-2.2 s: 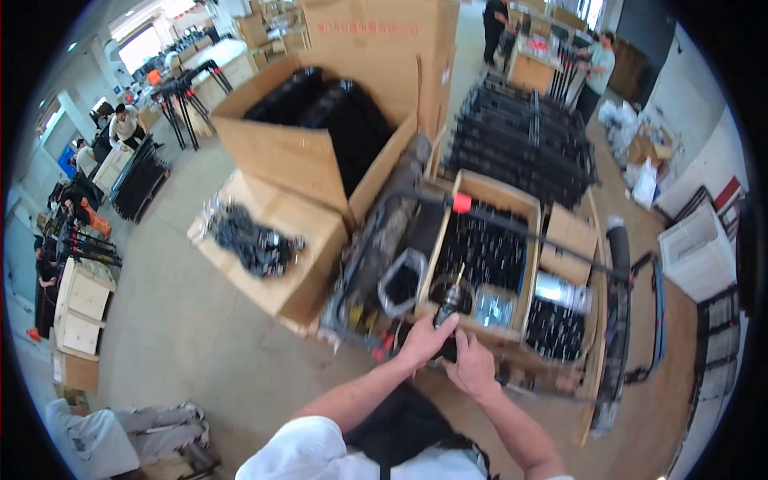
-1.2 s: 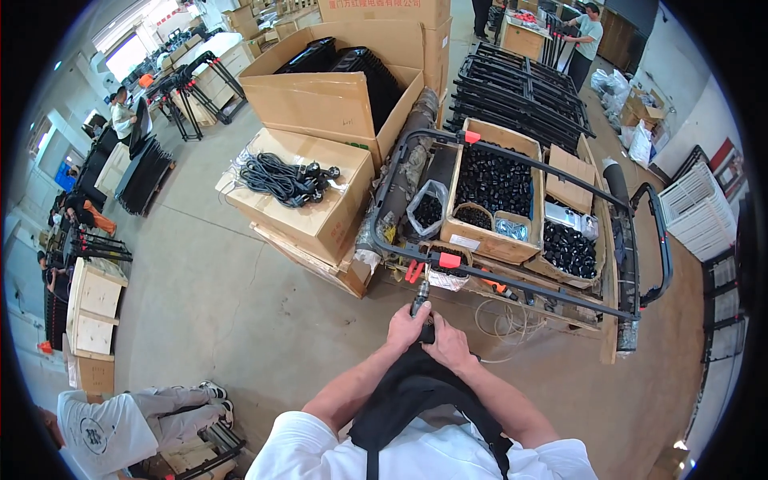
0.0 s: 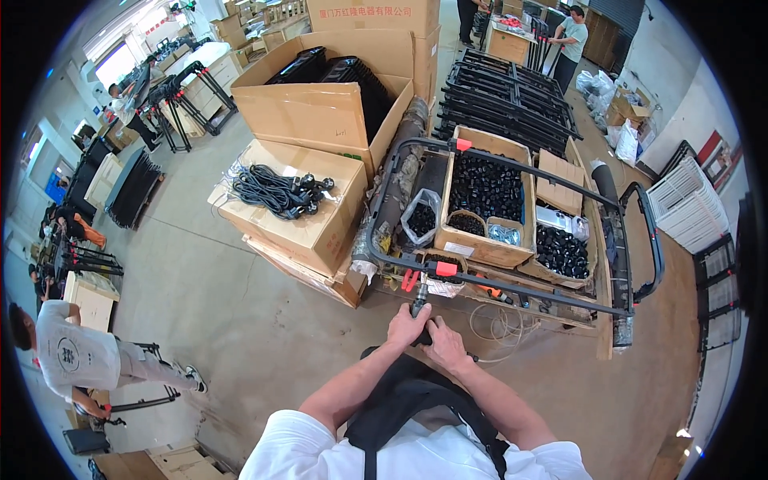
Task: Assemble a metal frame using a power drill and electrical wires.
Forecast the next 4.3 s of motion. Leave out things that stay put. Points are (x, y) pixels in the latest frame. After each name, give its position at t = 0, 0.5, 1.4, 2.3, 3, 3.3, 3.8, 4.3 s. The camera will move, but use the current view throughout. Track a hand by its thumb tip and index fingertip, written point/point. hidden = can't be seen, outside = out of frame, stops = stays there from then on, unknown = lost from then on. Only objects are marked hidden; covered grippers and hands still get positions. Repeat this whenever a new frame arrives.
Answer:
power drill: (420, 308) (417, 311) (433, 312) (433, 309) (426, 327) (494, 350) (561, 312) (565, 324)
left hand: (428, 306)/(413, 313) (426, 312)/(413, 321) (441, 313)/(428, 320) (441, 310)/(427, 316) (434, 331)/(425, 337) (473, 340)/(466, 338) (536, 256)/(535, 250) (522, 259)/(521, 255)
right hand: (421, 348)/(428, 328) (419, 353)/(425, 332) (431, 355)/(446, 324) (434, 350)/(442, 327) (431, 369)/(439, 345) (484, 371)/(497, 358) (553, 322)/(565, 315) (574, 335)/(572, 339)

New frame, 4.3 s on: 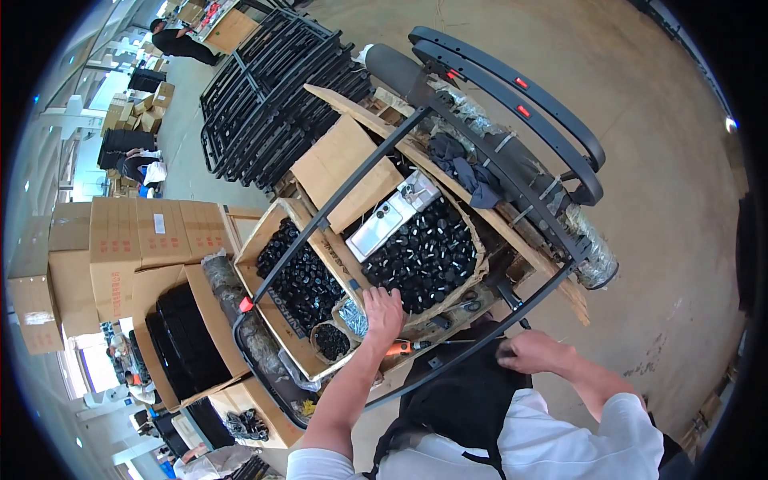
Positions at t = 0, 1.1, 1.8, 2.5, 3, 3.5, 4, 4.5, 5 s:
black metal frame with red clips: (406, 270) (406, 270) (406, 270) (406, 270) (406, 270) (414, 255) (409, 254) (406, 258) (401, 261)
small black end cap: hidden (483, 272) (525, 288) (591, 270) (581, 276) (587, 265) (582, 271) (583, 270) (583, 277)
left hand: (396, 304)/(392, 299) (394, 177)/(400, 174) (415, 102)/(410, 94) (412, 103)/(422, 95) (428, 103)/(425, 94) stops
right hand: (507, 353)/(513, 347) (493, 284)/(484, 269) (526, 302)/(523, 284) (586, 282)/(591, 264) (577, 286)/(582, 269) (577, 271)/(590, 261) (576, 268)/(597, 264) (589, 285)/(596, 280) (593, 286)/(595, 278)

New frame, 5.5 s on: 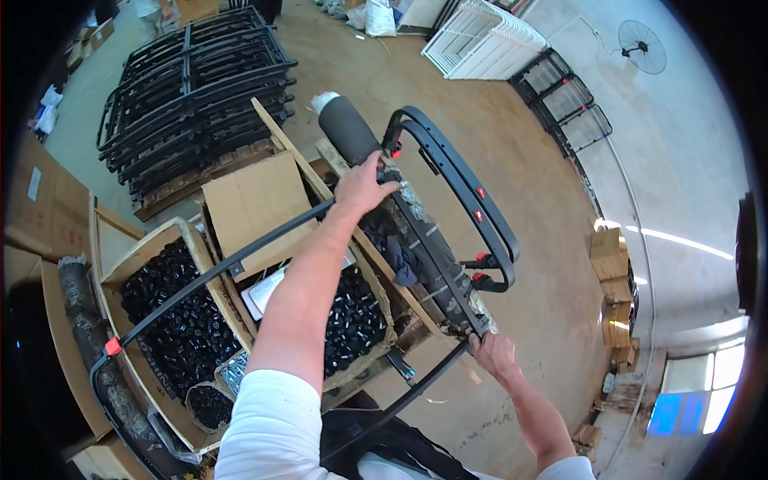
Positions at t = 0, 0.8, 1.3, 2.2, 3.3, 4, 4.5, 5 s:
black metal frame with red clips: (294, 326) (291, 341) (277, 354) (265, 363) (256, 367) (251, 358) (243, 336) (235, 370)
left hand: (397, 186)/(379, 155) (276, 164)/(266, 161) (279, 440)/(277, 437) (293, 452)/(292, 454) (293, 444)/(291, 444) (292, 443)/(290, 446) outside (106, 474)/(107, 473)
right hand: (473, 341)/(487, 345) (471, 336)/(485, 345) (391, 169)/(386, 166) (371, 173)/(393, 165) (389, 176)/(400, 168) (376, 157)/(388, 156) (358, 193)/(375, 190) (367, 412)/(374, 396)

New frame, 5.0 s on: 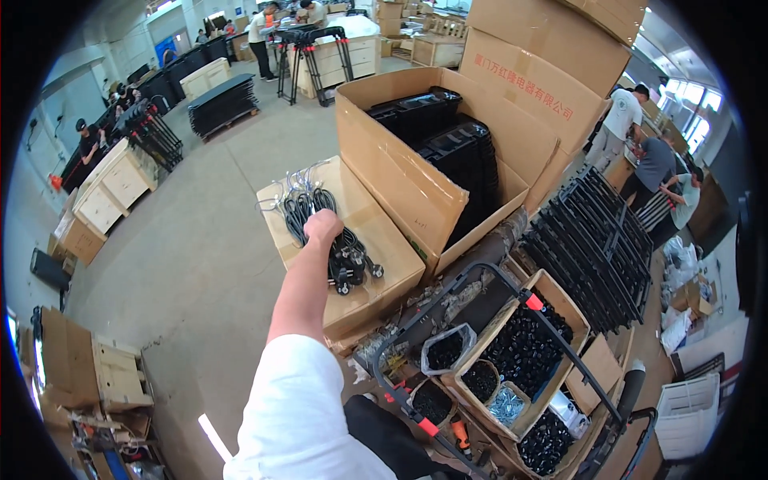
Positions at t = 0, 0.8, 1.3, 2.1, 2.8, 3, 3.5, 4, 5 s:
black power cord with colored wires: (326, 240) (343, 185) (490, 333) (509, 448) outside outside outside (361, 427) (360, 410)
left hand: (334, 222)/(328, 222) (345, 190)/(355, 203) (486, 349)/(488, 347) (489, 479)/outside (436, 468)/(450, 449) (435, 474)/outside (394, 464)/(405, 459) (372, 401)/(376, 409) (378, 389)/(379, 397)
right hand: outside (487, 397)/(489, 393) (539, 313)/(530, 310) (629, 364)/(622, 362) outside outside outside (364, 428)/(357, 434) (364, 411)/(355, 418)

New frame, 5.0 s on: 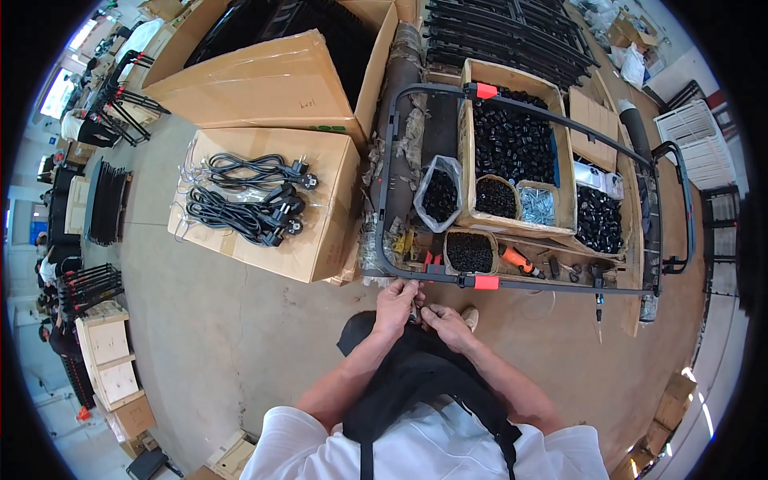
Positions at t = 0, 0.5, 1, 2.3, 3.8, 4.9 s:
black power cord with colored wires: (416, 312) (413, 311) (414, 302) (410, 263) (424, 271) (420, 294)
left hand: (414, 281)/(421, 287) (413, 325)/(410, 315) (411, 318)/(416, 323) (413, 282)/(419, 284) (424, 280)/(429, 283) (419, 279)/(417, 282)
right hand: (421, 310)/(419, 322) (421, 291)/(412, 301) (431, 262)/(445, 262) (399, 222)/(407, 234) (438, 195)/(443, 188) (445, 293)/(441, 291)

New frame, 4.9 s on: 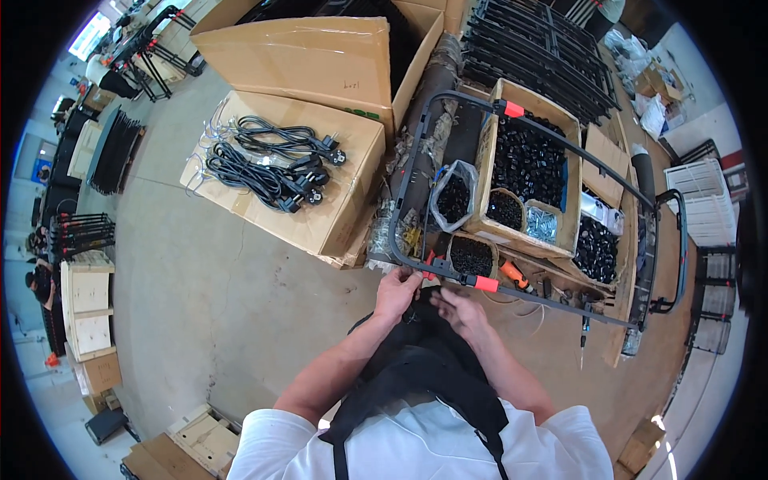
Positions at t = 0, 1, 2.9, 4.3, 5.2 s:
red-handled pliers: (430, 258) (418, 280) (426, 279) (408, 315) (411, 308)
left hand: (420, 274)/(418, 276) (412, 288)/(412, 284) (404, 292)/(405, 295) (406, 286)/(408, 285) (427, 247)/(414, 243)
right hand: (443, 291)/(439, 290) (420, 283)/(408, 271) (425, 290)/(433, 273) (411, 333)/(430, 302) (406, 322)/(424, 289)

